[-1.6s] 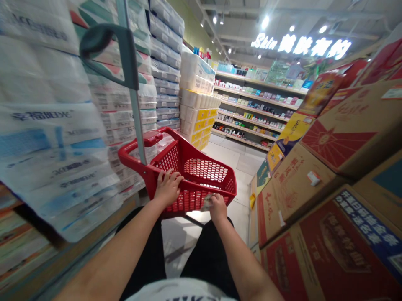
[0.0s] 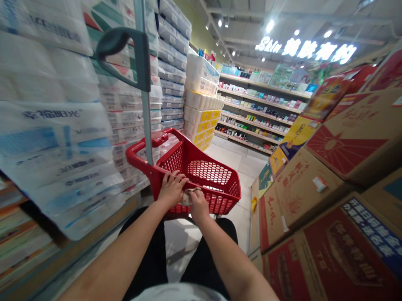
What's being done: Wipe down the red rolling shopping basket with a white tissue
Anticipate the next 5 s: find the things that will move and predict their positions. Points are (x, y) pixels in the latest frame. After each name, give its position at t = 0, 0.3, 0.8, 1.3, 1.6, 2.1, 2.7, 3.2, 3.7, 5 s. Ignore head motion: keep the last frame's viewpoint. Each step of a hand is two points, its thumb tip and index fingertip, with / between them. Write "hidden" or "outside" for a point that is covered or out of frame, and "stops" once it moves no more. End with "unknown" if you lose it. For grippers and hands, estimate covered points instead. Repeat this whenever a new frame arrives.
red rolling shopping basket: (186, 176) (186, 176) (187, 174) (184, 171) (182, 172) (180, 174) (181, 173) (179, 174) (178, 173) (182, 171)
crumpled white tissue: (187, 197) (190, 201) (192, 184) (216, 194) (214, 195) (206, 202) (198, 172) (210, 186) (198, 198) (200, 204)
left hand: (182, 189)/(189, 181) (182, 189)/(189, 181) (181, 189)/(189, 179) (175, 183)/(181, 174) (178, 183)/(183, 175) (174, 185)/(179, 176) (192, 197)/(197, 188) (188, 193)/(190, 182) (187, 187)/(187, 187) (193, 186)/(194, 186)
right hand: (192, 200)/(188, 192) (194, 204)/(191, 193) (197, 188)/(194, 178) (222, 198)/(218, 188) (217, 199)/(216, 190) (214, 206)/(210, 196) (202, 180)/(200, 167) (215, 185)/(212, 179) (196, 208)/(197, 190) (203, 212)/(199, 207)

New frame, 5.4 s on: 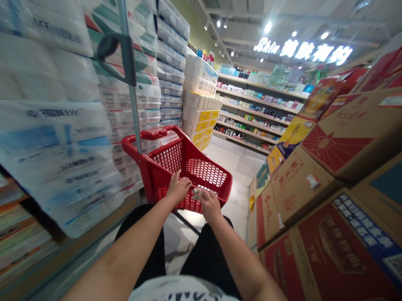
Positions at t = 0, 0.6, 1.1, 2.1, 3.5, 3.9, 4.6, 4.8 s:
red rolling shopping basket: (180, 171) (181, 170) (182, 171) (195, 170) stops
crumpled white tissue: (197, 194) (196, 190) (220, 198) (214, 199) (186, 198) (190, 199) (192, 203) (193, 202)
left hand: (191, 184)/(193, 185) (192, 185)/(193, 185) (193, 184)/(195, 185) (198, 189)/(203, 182) (187, 202)/(188, 191) (196, 203)/(196, 192) (197, 206)/(196, 197) (196, 208)/(197, 196)
right hand: (201, 198)/(196, 192) (203, 196)/(199, 186) (225, 201)/(219, 197) (216, 205)/(214, 196) (204, 198)/(201, 198) (200, 195)/(201, 200) stops

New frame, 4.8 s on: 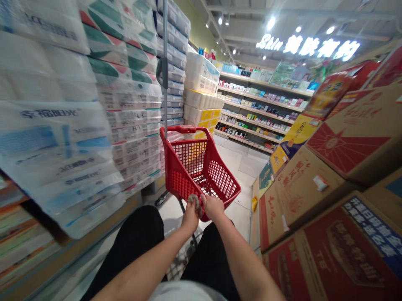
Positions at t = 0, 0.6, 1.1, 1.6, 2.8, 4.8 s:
crumpled white tissue: (195, 203) (191, 200) (211, 193) (215, 206) (187, 220) (188, 214)
left hand: (198, 209)/(198, 198) (194, 206)/(195, 195) (209, 202)/(208, 185) (206, 190)/(194, 183) (193, 193)/(189, 185) (184, 197)/(183, 179)
right hand: (202, 195)/(204, 201) (201, 203)/(201, 191) (216, 198)/(213, 189) (222, 212)/(219, 203) (197, 225)/(191, 217) (189, 217)/(185, 214)

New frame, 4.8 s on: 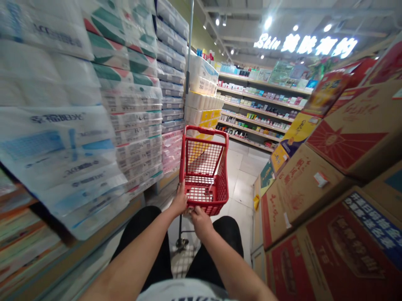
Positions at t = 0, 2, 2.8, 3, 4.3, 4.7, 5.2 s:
red rolling shopping basket: (204, 171) (202, 172) (201, 170) (200, 171) (201, 176) (210, 177) (216, 177)
crumpled white tissue: (191, 212) (210, 214) (220, 201) (210, 198) (216, 186) (212, 194) (213, 200)
left hand: (187, 196)/(185, 178) (193, 197)/(197, 191) (193, 196)/(189, 201) (191, 197)/(185, 202) (195, 212)/(191, 217) (198, 206)/(195, 212) (201, 204)/(195, 206)
right hand: (192, 215)/(188, 212) (214, 215)/(210, 211) (222, 205)/(220, 198) (212, 206)/(212, 195) (216, 189)/(216, 183) (207, 205)/(211, 193) (209, 204)/(209, 201)

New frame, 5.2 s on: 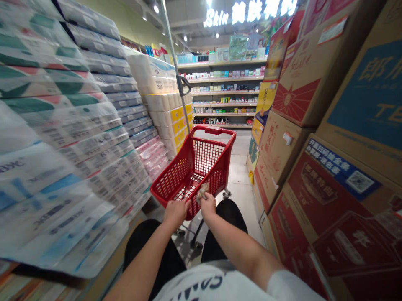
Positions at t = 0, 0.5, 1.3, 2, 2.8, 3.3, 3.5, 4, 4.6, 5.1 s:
red rolling shopping basket: (196, 171) (195, 172) (194, 171) (193, 173) (189, 180) (192, 188) (190, 190) (185, 181) stops
crumpled white tissue: (202, 192) (199, 204) (193, 203) (194, 188) (203, 193) (214, 192) (212, 187) (188, 166) (185, 168) (191, 147)
left hand: (190, 201)/(187, 204) (190, 202)/(187, 205) (190, 202)/(186, 206) (188, 201)/(186, 205) (201, 214)/(198, 212) (183, 194)/(183, 187) (170, 184)/(167, 174) (166, 167)/(164, 159) (161, 166)/(152, 160) (164, 167)/(155, 161)
right hand: (200, 198)/(199, 195) (197, 204)/(198, 201) (194, 209)/(193, 203) (196, 195)/(192, 190) (205, 195)/(200, 196) (216, 193)/(213, 194) (215, 187)/(212, 188) (193, 170)/(186, 166) (188, 169)/(183, 165) (194, 150)/(191, 144)

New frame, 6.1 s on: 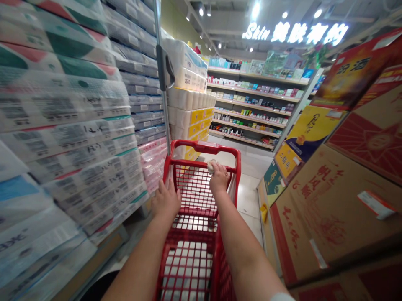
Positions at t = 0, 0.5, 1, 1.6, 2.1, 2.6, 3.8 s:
red rolling shopping basket: (196, 218) (189, 221) (182, 222) (184, 221) (185, 221) (184, 220) (179, 220)
crumpled white tissue: (212, 166) (202, 167) (195, 168) (204, 167) (195, 169) (197, 165) (181, 171)
left hand: (178, 191)/(171, 179) (170, 176)/(160, 172) (161, 188)/(154, 183) (166, 190)/(161, 179) (169, 191)/(166, 184) (170, 191)/(167, 185) (168, 181)/(167, 166)
right hand: (217, 175)/(211, 164) (207, 176)/(200, 165) (198, 178)/(192, 165) (205, 177)/(203, 164) (202, 176)/(196, 165) (199, 178)/(193, 166) (189, 179)/(183, 168)

